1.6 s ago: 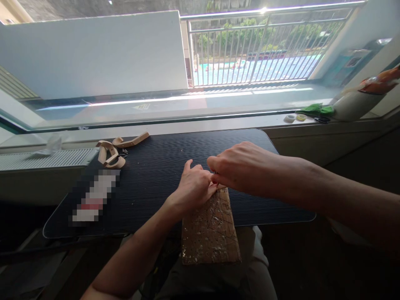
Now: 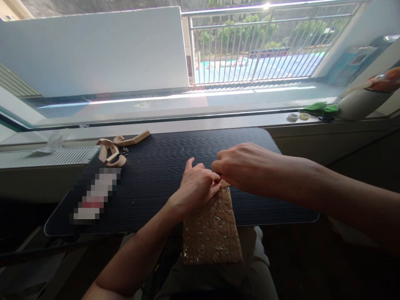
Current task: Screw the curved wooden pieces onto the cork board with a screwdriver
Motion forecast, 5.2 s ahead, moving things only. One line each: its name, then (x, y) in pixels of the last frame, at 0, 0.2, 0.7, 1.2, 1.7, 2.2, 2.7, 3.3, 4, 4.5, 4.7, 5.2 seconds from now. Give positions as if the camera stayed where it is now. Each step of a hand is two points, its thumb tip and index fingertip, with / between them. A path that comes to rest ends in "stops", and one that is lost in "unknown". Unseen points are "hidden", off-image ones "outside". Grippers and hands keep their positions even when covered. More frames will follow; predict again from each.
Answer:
right hand: (227, 174)/(231, 179) (225, 173)/(230, 173) (225, 172)/(225, 169) (223, 172)/(227, 171) (224, 172)/(225, 172) (228, 172)/(227, 173) (226, 170)/(224, 171) (224, 171)/(225, 171) (221, 169)/(218, 167) (227, 169)/(224, 173) (223, 169)/(227, 173) (225, 169)/(225, 169)

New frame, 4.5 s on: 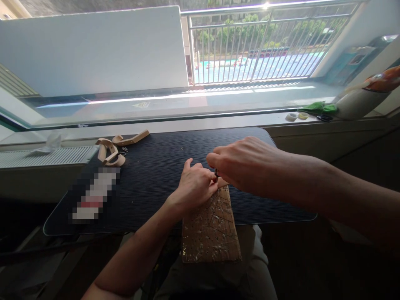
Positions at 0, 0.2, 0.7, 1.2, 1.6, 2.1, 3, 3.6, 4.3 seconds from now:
right hand: (226, 168)/(223, 172) (222, 168)/(226, 172) (224, 168)/(224, 167) (220, 170)/(227, 171) (220, 171)/(226, 172) (223, 172)/(226, 173) (222, 171)/(224, 173) (217, 169)/(218, 166) (217, 172)/(220, 167)

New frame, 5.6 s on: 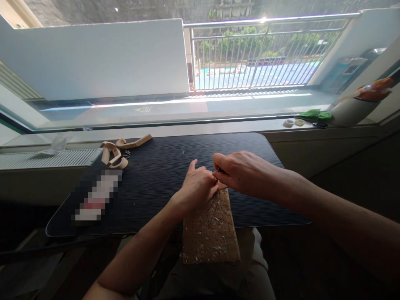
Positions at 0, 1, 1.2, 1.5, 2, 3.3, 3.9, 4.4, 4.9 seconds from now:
right hand: (218, 172)/(222, 172) (222, 174)/(220, 172) (220, 174)/(221, 174) (225, 176)/(226, 178) (226, 175)/(228, 179) (222, 171)/(221, 174) (217, 172)/(221, 172) (221, 169)/(224, 169) (220, 169)/(226, 170)

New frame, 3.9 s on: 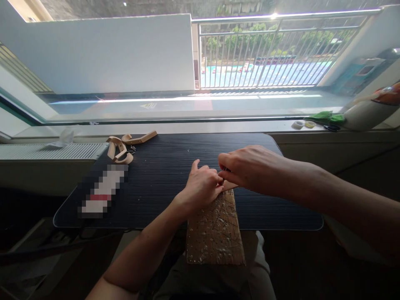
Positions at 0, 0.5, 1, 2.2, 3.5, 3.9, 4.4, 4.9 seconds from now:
left hand: (226, 185)/(221, 188) (225, 185)/(220, 190) (226, 185)/(220, 189) (218, 190)/(219, 184) (222, 182)/(221, 183) stops
right hand: (226, 173)/(229, 173) (230, 170)/(233, 170) (229, 170)/(235, 171) (228, 169)/(229, 170) (224, 171)/(220, 170) stops

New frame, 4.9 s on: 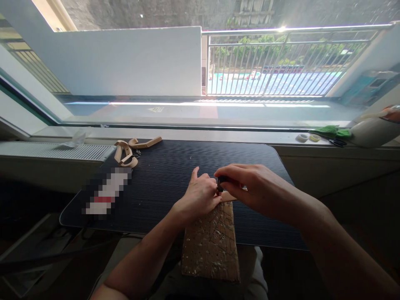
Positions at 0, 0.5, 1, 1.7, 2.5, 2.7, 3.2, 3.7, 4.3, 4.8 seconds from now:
right hand: (228, 184)/(217, 181) (229, 180)/(219, 178) (227, 180)/(219, 179) (227, 183)/(222, 179) (226, 182)/(226, 177) (228, 183)/(220, 180) stops

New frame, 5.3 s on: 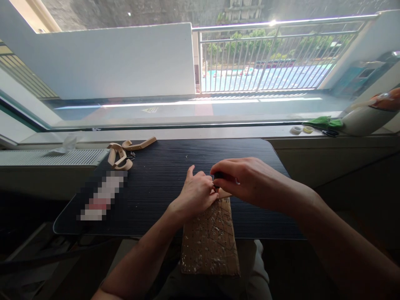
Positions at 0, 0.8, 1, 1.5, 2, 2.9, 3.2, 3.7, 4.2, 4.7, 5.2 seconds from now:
small black and red screwdriver: (219, 177) (221, 175) (221, 175) (221, 175) (222, 176) (225, 178) (222, 182) (221, 181) (221, 188) (219, 187) (217, 187)
left hand: (219, 191)/(221, 188) (219, 191)/(218, 194) (219, 190)/(217, 193) (219, 191)/(216, 194) (219, 191)/(218, 194) (218, 195)/(214, 199) (210, 198)/(214, 186) (208, 202)/(211, 187) (219, 196)/(219, 194) (219, 195)/(216, 196) (221, 193)/(219, 192)
right hand: (219, 181)/(215, 179) (217, 179)/(216, 174) (218, 178)/(215, 175) (218, 177)/(218, 177) (220, 179)/(218, 176) (223, 182)/(221, 182) (220, 182)/(217, 182) (226, 184)/(214, 180) (228, 189)/(216, 194) (226, 198)/(221, 206) (221, 188)/(219, 194)

